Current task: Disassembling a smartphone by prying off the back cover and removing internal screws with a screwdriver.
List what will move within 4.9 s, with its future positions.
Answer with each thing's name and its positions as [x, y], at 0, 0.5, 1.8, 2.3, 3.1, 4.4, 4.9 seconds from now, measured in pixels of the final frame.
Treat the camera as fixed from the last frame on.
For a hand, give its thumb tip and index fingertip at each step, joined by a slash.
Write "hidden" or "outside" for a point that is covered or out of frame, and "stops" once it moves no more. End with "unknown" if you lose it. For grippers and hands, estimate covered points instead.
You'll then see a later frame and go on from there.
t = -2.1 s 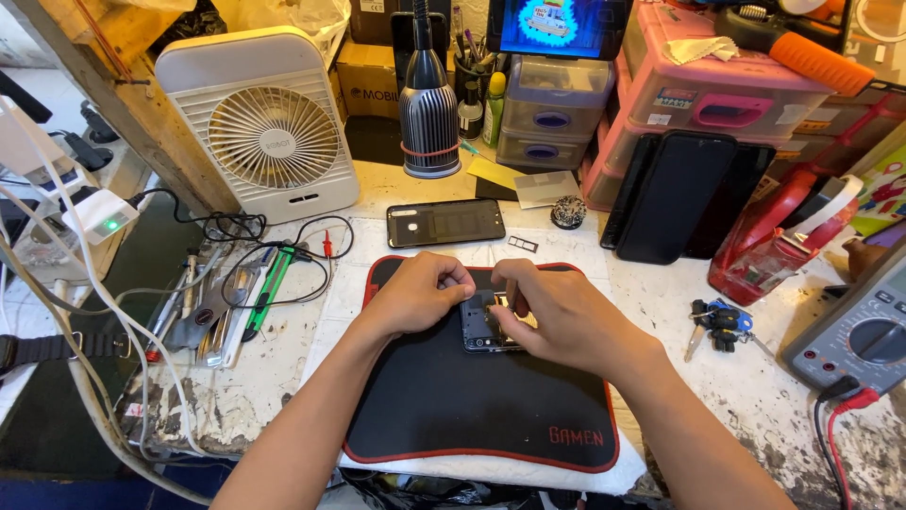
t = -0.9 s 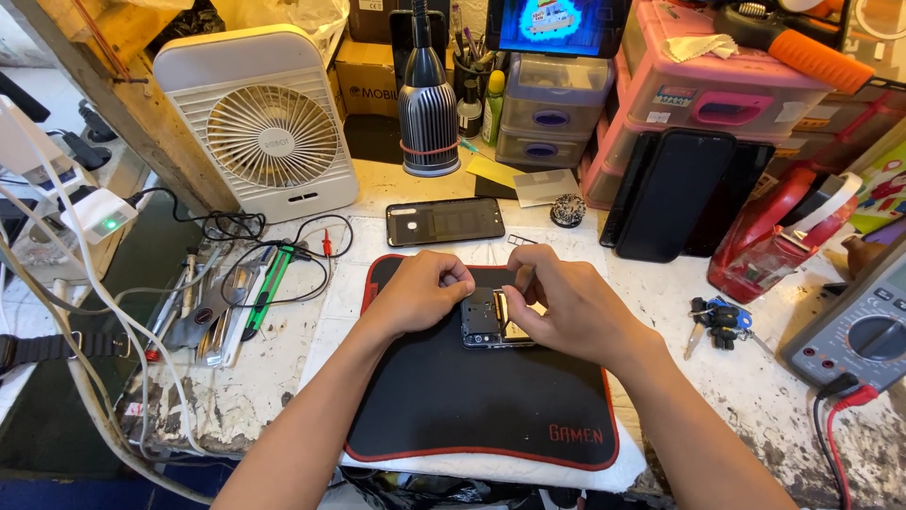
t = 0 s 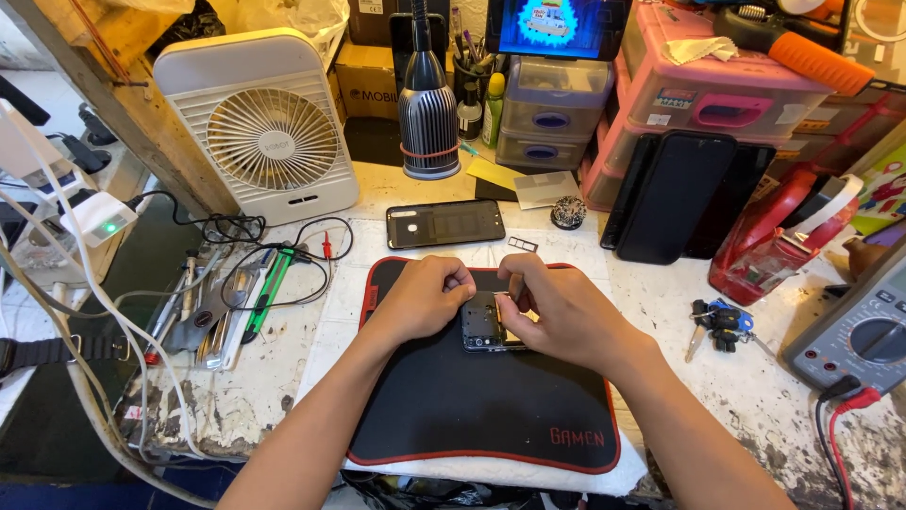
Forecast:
thin silver screwdriver: [525, 289] [520, 290] [526, 280] [535, 242] [524, 251] hidden [606, 268]
small black motherboard cover plate: [480, 320] [480, 320] [467, 287] [393, 273] [372, 277] stops
left hand: [470, 291]/[472, 294] [469, 292]/[470, 294] [449, 262]/[455, 262] [380, 245]/[385, 253] [473, 265]/[478, 269] [440, 256]/[417, 286] [442, 245]/[437, 269]
right hand: [508, 302]/[501, 274] [509, 290]/[514, 254] [512, 276]/[523, 244] [521, 239]/[555, 210] [509, 248]/[547, 218] [532, 283]/[532, 259] [508, 342]/[521, 280]

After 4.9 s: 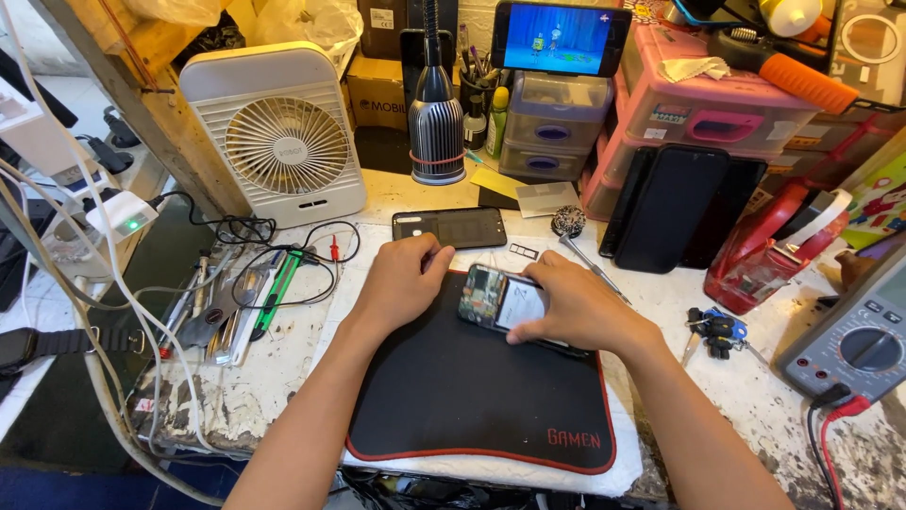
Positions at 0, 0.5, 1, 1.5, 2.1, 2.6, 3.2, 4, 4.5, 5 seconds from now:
opened smartphone with exposed battery: [524, 310] [492, 265] [491, 265] [496, 267] [492, 269] [498, 273] stops
left hand: [446, 248]/[441, 271] [473, 267]/[483, 241] [471, 263]/[483, 240] [471, 268]/[485, 249] [474, 267]/[485, 240] [477, 275]/[489, 250] [481, 273]/[493, 250] [479, 274]/[490, 251] [483, 277]/[495, 252] [477, 275]/[487, 253]
right hand: [509, 343]/[522, 284] [491, 268]/[492, 257] [521, 252]/[521, 236] [538, 247]/[526, 245] [521, 256]/[520, 237] [525, 259]/[527, 249] [533, 259]/[540, 229] stops

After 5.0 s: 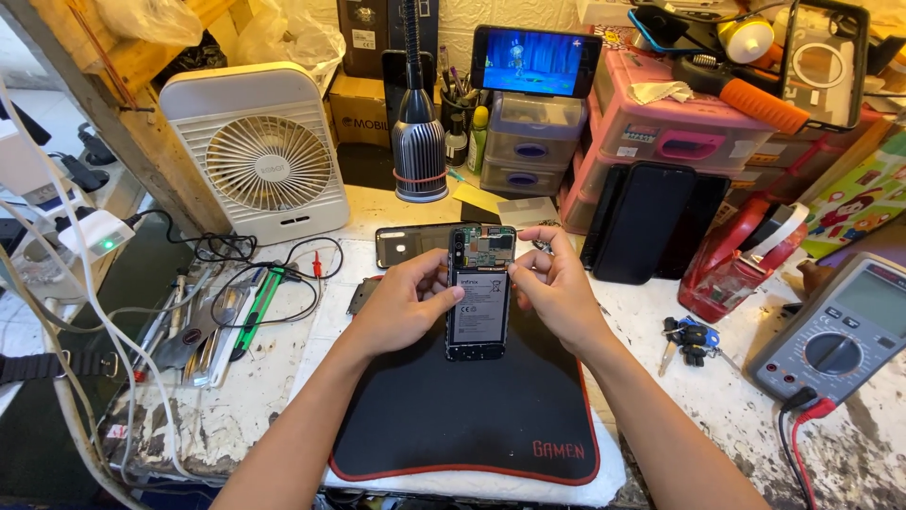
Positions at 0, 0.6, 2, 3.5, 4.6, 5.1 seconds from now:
opened smartphone with exposed battery: [480, 292] [488, 301] [484, 317] [484, 334] [487, 328] [485, 336]
left hand: [460, 290]/[470, 267] [466, 297]/[478, 273] [463, 284]/[481, 285] [460, 298]/[473, 299] stops
right hand: [514, 272]/[520, 236] [481, 279]/[495, 243] [480, 281]/[479, 281] [489, 307]/[486, 305] [476, 305]/[481, 302] [482, 302]/[481, 299]

